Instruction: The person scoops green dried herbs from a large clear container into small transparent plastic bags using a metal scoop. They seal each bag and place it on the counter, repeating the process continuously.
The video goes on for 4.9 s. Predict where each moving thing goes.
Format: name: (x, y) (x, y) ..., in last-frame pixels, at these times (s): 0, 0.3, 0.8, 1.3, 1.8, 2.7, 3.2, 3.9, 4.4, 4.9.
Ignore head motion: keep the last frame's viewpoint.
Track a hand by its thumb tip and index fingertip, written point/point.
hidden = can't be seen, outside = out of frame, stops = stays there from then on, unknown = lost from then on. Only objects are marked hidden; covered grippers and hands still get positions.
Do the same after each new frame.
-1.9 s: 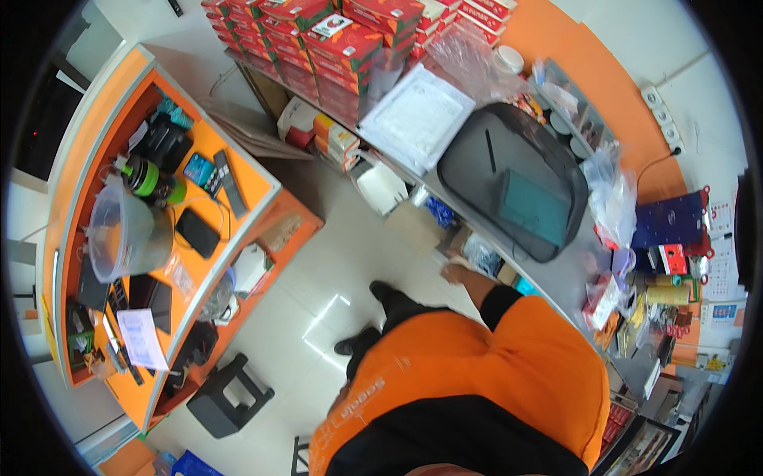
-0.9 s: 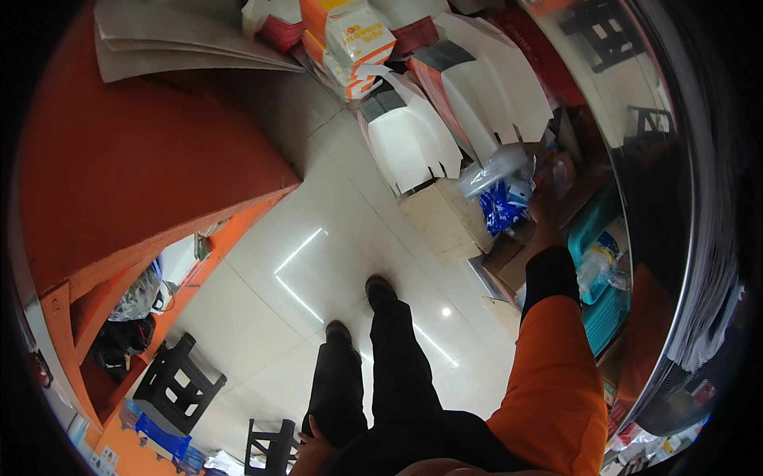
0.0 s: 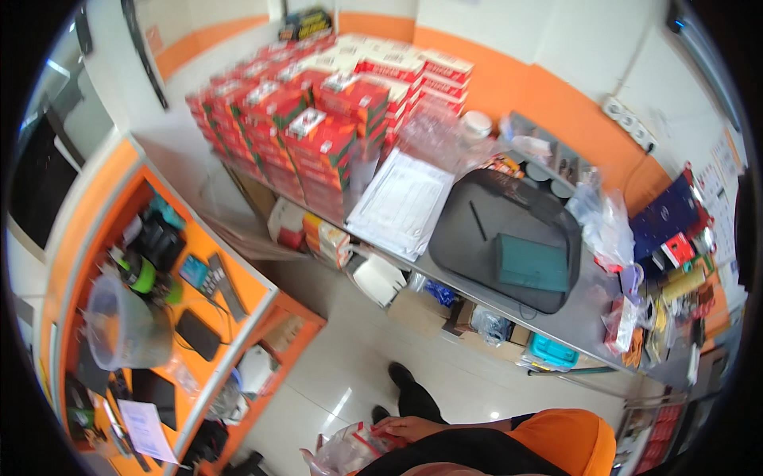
large clear zip bag with red seal: (348, 450) (339, 417) (390, 366) (466, 307) (520, 268) (423, 141) stops
labeled pack of small zip bags: (324, 465) (316, 461) (376, 395) (477, 288) (514, 271) (563, 245) (499, 253) (452, 373) (331, 464) outside
left hand: (318, 437)/(321, 436) (314, 435)/(313, 426) (378, 401)/(376, 385) (445, 259)/(457, 261) (511, 217)/(502, 222) (445, 166)/(440, 179) (484, 265)/(479, 253) (452, 371)/(443, 370) (325, 458)/(333, 455) outside
right hand: (387, 429)/(374, 433) (397, 420)/(384, 413) (456, 391)/(450, 381) (551, 321)/(520, 303) (518, 242)/(508, 232) (577, 263)/(579, 251) (522, 250)/(521, 250) (448, 375)/(453, 371) (330, 457)/(337, 455) outside

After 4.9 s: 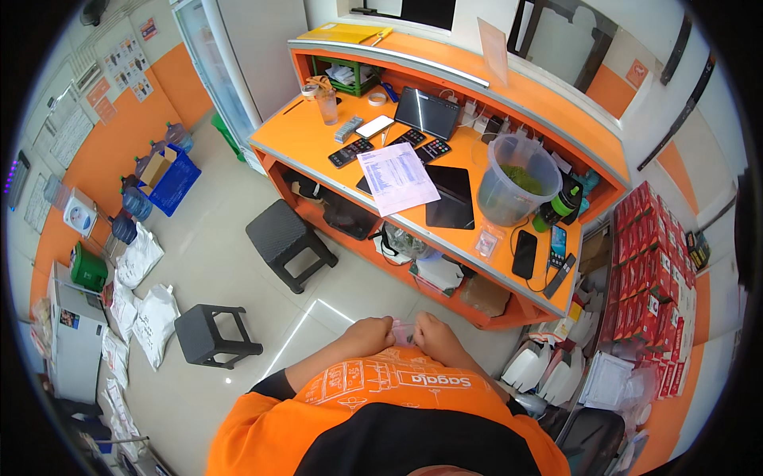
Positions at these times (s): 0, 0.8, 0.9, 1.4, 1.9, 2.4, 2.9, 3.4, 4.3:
labeled pack of small zip bags: (403, 333) (426, 222) (433, 214) (462, 204) (461, 207) (469, 212) (450, 190) stops
left hand: (393, 335)/(387, 330) (427, 227)/(423, 224) (435, 222)/(435, 207) (453, 220)/(464, 194) (451, 225)/(462, 200) (450, 221)/(467, 200) (437, 197)/(456, 191) (459, 224)/(458, 212) (439, 179)/(442, 178)
right hand: (420, 330)/(421, 326) (425, 225)/(418, 227) (431, 218)/(425, 220) (458, 208)/(450, 203) (460, 215)/(458, 214) (474, 226)/(469, 226) (510, 262)/(531, 262) (505, 264)/(531, 267) (557, 272)/(562, 273)

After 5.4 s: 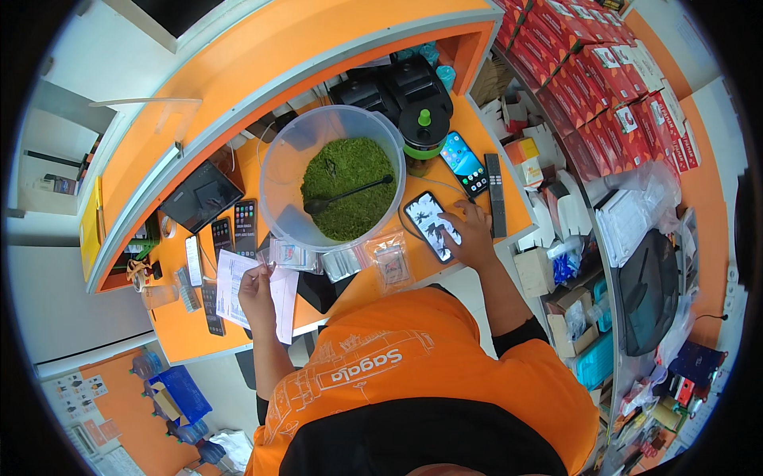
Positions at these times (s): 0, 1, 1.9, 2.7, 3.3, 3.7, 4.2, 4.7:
small clear zip bag: (266, 262) (271, 269) (358, 290) (350, 266) (308, 293) (290, 299) (264, 310) (250, 305)
long black spoon: (346, 194) (346, 194) (346, 194) (346, 194) (346, 194) (346, 194) (327, 198) (333, 203)
left hand: (263, 269)/(267, 269) (274, 272)/(269, 277) (365, 297)/(358, 296) (357, 282)/(347, 275) (330, 308)/(299, 277) (306, 299)/(284, 283) (279, 314)/(269, 296) (266, 302)/(256, 295)
right hand: (446, 233)/(444, 219) (458, 246)/(462, 245) (362, 292)/(365, 294) (358, 277)/(367, 272) (309, 292)/(319, 287) (293, 303)/(283, 294) (341, 195)/(343, 185) (353, 199)/(352, 191)

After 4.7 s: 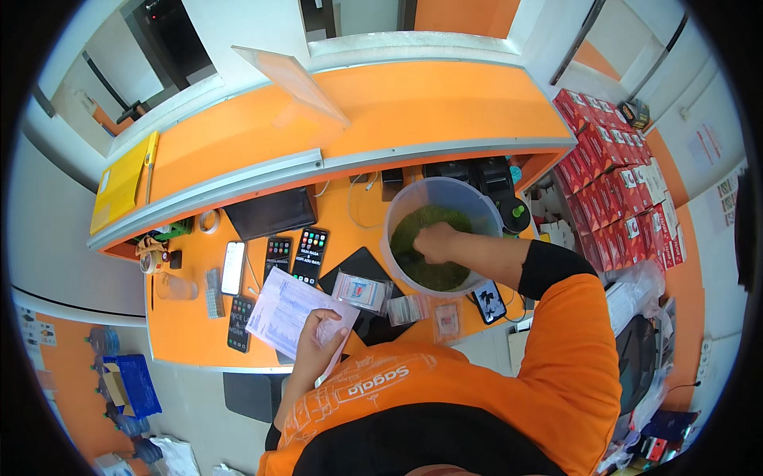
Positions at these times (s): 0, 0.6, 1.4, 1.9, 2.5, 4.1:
small clear zip bag: (328, 331) (351, 328) (357, 344) (347, 337) hidden (333, 344)
long black spoon: (411, 257) (435, 255) (435, 255) (435, 255) (435, 255) (418, 255)
left hand: (346, 332)/(337, 322) (369, 332)/(358, 314) (362, 351)/(362, 328) (364, 356)/(347, 332) (374, 343)/(368, 327) (350, 345)/(339, 342)
right hand: (430, 258)/(428, 251) (371, 336)/(362, 330) (369, 350)/(339, 314) (387, 331)/(357, 335) (369, 349)/(373, 342) (437, 258)/(435, 258)

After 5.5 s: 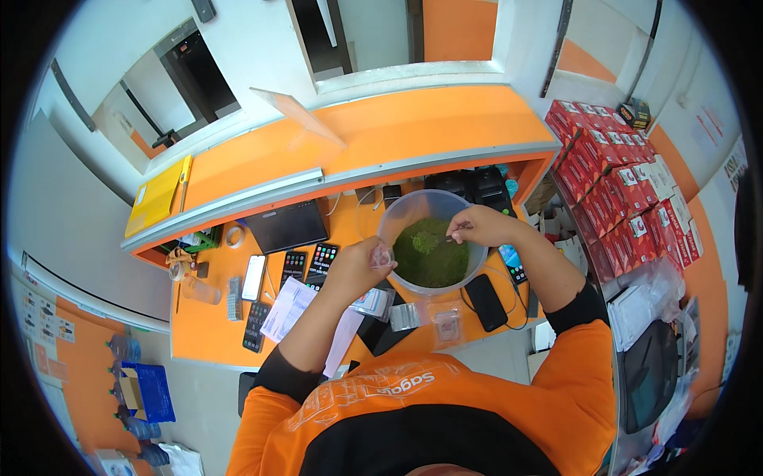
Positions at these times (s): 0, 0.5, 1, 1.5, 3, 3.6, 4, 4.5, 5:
small clear zip bag: (381, 257) (448, 239) (434, 237) (433, 234) (432, 233) (433, 231) (412, 238) (405, 261) (415, 253)
long black spoon: (445, 239) (463, 238) (452, 233) (453, 230) (462, 225) (466, 217) (445, 241) hidden hidden
left hand: (392, 269)/(380, 257) (452, 253)/(445, 234) (451, 250)/(441, 233) (450, 248)/(441, 230) (445, 250)/(433, 230) (445, 247)/(434, 226) (426, 244)/(418, 230) (418, 265)/(416, 248) (423, 266)/(422, 243)
right hand: (455, 237)/(451, 238) (472, 237)/(466, 236) (463, 237)/(454, 231) (470, 234)/(461, 227) (472, 223)/(467, 219) (478, 218)/(476, 214) (461, 244)/(456, 239) (424, 257)/(420, 245) (436, 244)/(439, 242)

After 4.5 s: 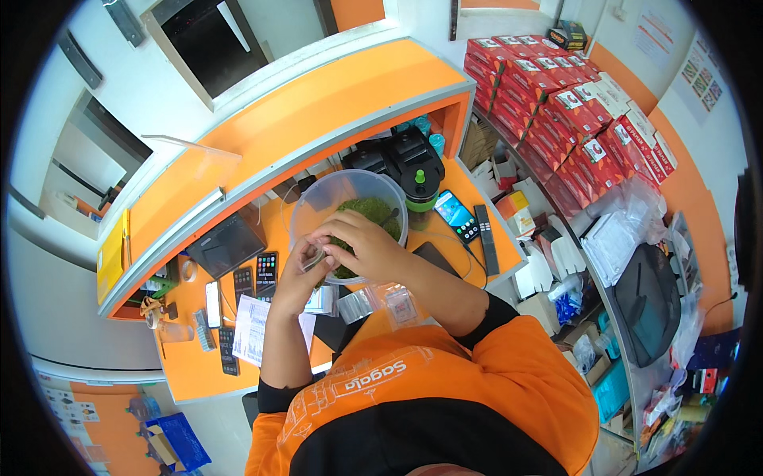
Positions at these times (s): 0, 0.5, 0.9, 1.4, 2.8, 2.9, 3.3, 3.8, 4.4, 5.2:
small stack of clear zip bags: (356, 306) (356, 306) (356, 306) (356, 306) (356, 306) (356, 306) (356, 306) (356, 306) (356, 306) (375, 295)
small clear zip bag: (314, 258) (324, 246) (324, 244) (340, 244) (346, 259) (346, 265) (342, 275) (324, 293) (281, 328) (307, 278)
left hand: (331, 258)/(328, 240) (340, 256)/(335, 232) (339, 258)/(322, 234) (336, 247)/(331, 235) (333, 263)/(330, 259) (335, 266)/(330, 263) (332, 279)/(327, 277) (311, 298)/(305, 294) (267, 330)/(265, 327) (325, 311)/(311, 299)
right hand: (329, 250)/(320, 239) (339, 232)/(341, 229) (339, 226)/(343, 224) (348, 227)/(347, 222) (348, 256)/(347, 249) (349, 258)/(349, 252) (347, 265)/(350, 259) (345, 270)/(350, 264) (305, 309)/(304, 306) (379, 296)/(387, 289)

